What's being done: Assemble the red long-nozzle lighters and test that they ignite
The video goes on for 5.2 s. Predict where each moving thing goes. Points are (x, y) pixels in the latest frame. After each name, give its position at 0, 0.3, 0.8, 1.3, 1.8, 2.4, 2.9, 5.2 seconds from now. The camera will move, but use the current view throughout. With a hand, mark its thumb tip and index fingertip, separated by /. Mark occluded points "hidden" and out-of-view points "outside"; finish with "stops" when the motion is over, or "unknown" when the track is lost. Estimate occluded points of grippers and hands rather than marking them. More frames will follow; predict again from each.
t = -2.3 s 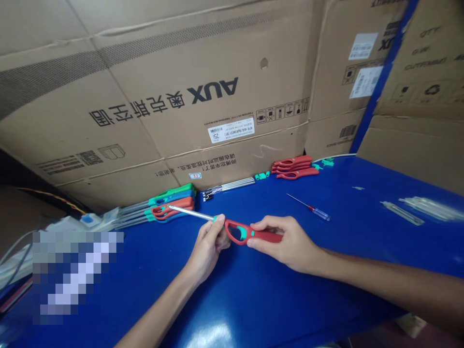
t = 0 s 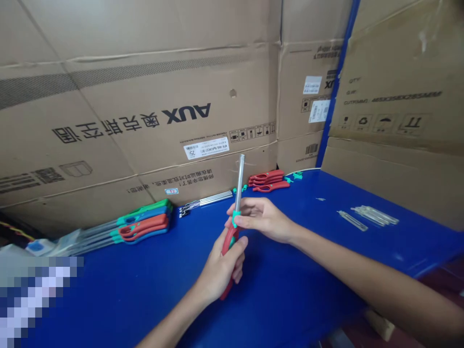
red long-nozzle lighter: (233, 229) (226, 251) (221, 261) (216, 254) (207, 247) (202, 258) (200, 261) (201, 236)
left hand: (248, 234)/(245, 240) (233, 257)/(228, 275) (222, 271)/(227, 278) (226, 255)/(235, 271) (205, 231)/(225, 253) (205, 236)/(211, 249) (203, 235)/(193, 258) unknown
right hand: (233, 223)/(228, 218) (231, 253)/(230, 242) (219, 263)/(221, 252) (217, 254)/(216, 245) (210, 232)/(200, 237) (205, 241)/(206, 249) (193, 244)/(196, 252) (217, 263)/(220, 255)

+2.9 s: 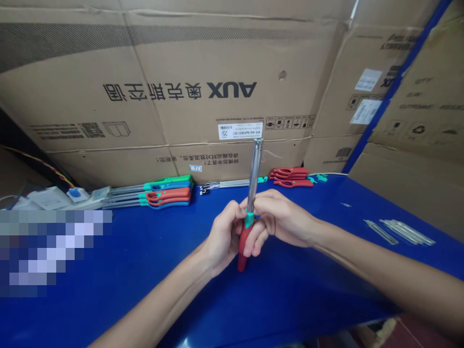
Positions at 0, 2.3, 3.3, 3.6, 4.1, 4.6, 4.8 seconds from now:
red long-nozzle lighter: (246, 231) (235, 211) (262, 187) (273, 177) (276, 174) (243, 205) (241, 207)
right hand: (243, 214)/(243, 223) (249, 239)/(251, 233) (266, 207)/(261, 195) (275, 195)/(274, 190) (276, 194)/(275, 187) (261, 231)/(251, 206) (261, 233)/(250, 204)

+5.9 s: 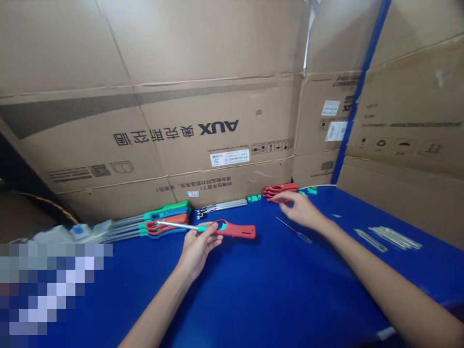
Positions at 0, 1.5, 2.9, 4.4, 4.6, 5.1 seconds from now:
red long-nozzle lighter: (215, 227) (213, 236) (204, 222) (202, 224) (199, 224) (203, 225)
left hand: (221, 223)/(214, 223) (221, 226)/(216, 226) (208, 221)/(210, 227) (220, 236)/(218, 222) stops
right hand: (276, 206)/(272, 203) (269, 228)/(270, 231) (228, 263)/(224, 267) (229, 260)/(233, 268) (233, 264)/(230, 263) (232, 260)/(232, 266)

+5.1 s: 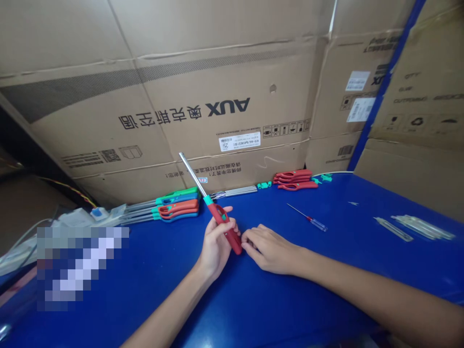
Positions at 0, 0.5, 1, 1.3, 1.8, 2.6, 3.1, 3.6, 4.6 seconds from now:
red long-nozzle lighter: (215, 210) (215, 212) (209, 211) (211, 212) (212, 212) (212, 212) (213, 212) (214, 212) (201, 213)
left hand: (234, 222)/(231, 208) (236, 222)/(230, 205) (232, 220)/(226, 204) (234, 222)/(229, 207) (234, 222)/(230, 208) (234, 223)/(231, 210) (234, 223)/(231, 211) (233, 221)/(231, 212) (220, 210)/(219, 212)
right hand: (245, 244)/(245, 250) (244, 242)/(249, 251) (246, 241)/(247, 246) (249, 247)/(246, 251) (246, 246)/(247, 250) (249, 249)/(247, 250) (250, 248)/(250, 252) (251, 250)/(249, 252) (270, 218)/(270, 212)

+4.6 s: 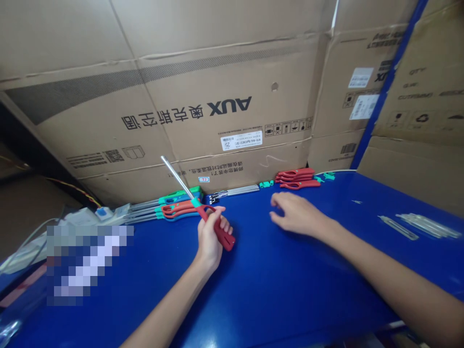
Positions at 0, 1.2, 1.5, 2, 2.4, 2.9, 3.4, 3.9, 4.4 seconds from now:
red long-nozzle lighter: (204, 212) (206, 192) (210, 192) (209, 193) (212, 192) (205, 194) (206, 195) stops
left hand: (223, 209)/(221, 210) (207, 197)/(213, 202) (212, 198)/(216, 202) (214, 198)/(212, 195) (218, 201)/(216, 195) (225, 207)/(220, 204) (227, 209)/(221, 202) (230, 211)/(222, 203) (231, 212)/(223, 205)
right hand: (272, 217)/(273, 211) (256, 242)/(243, 242) (255, 244)/(243, 246) (256, 243)/(245, 245) (255, 243)/(244, 244) (252, 234)/(254, 232) (254, 236)/(251, 238) (254, 239)/(252, 242) (250, 243)/(250, 243)

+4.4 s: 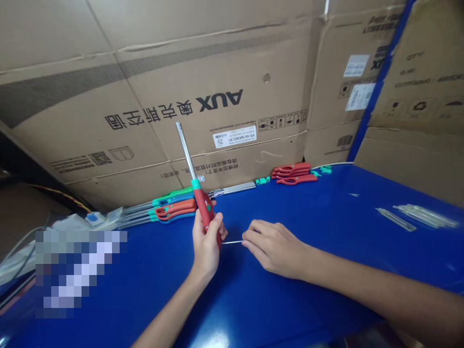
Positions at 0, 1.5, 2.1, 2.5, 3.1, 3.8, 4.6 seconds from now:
red long-nozzle lighter: (200, 197) (210, 198) (217, 224) (218, 225) (210, 221) (210, 221) (204, 226)
small clear-handled screwdriver: (247, 242) (252, 240) (265, 209) (268, 212) (266, 214) (267, 216) (261, 220)
left hand: (224, 213)/(216, 205) (217, 208)/(220, 206) (248, 234)/(231, 219) (251, 236)/(234, 220) (242, 228)/(225, 216) (240, 228)/(224, 216) (238, 226)/(232, 218)
right hand: (246, 244)/(246, 244) (251, 243)/(246, 240) (261, 207)/(263, 193) (260, 214)/(259, 199) (265, 213)/(259, 209) (266, 215)/(266, 215) (262, 222)/(257, 222)

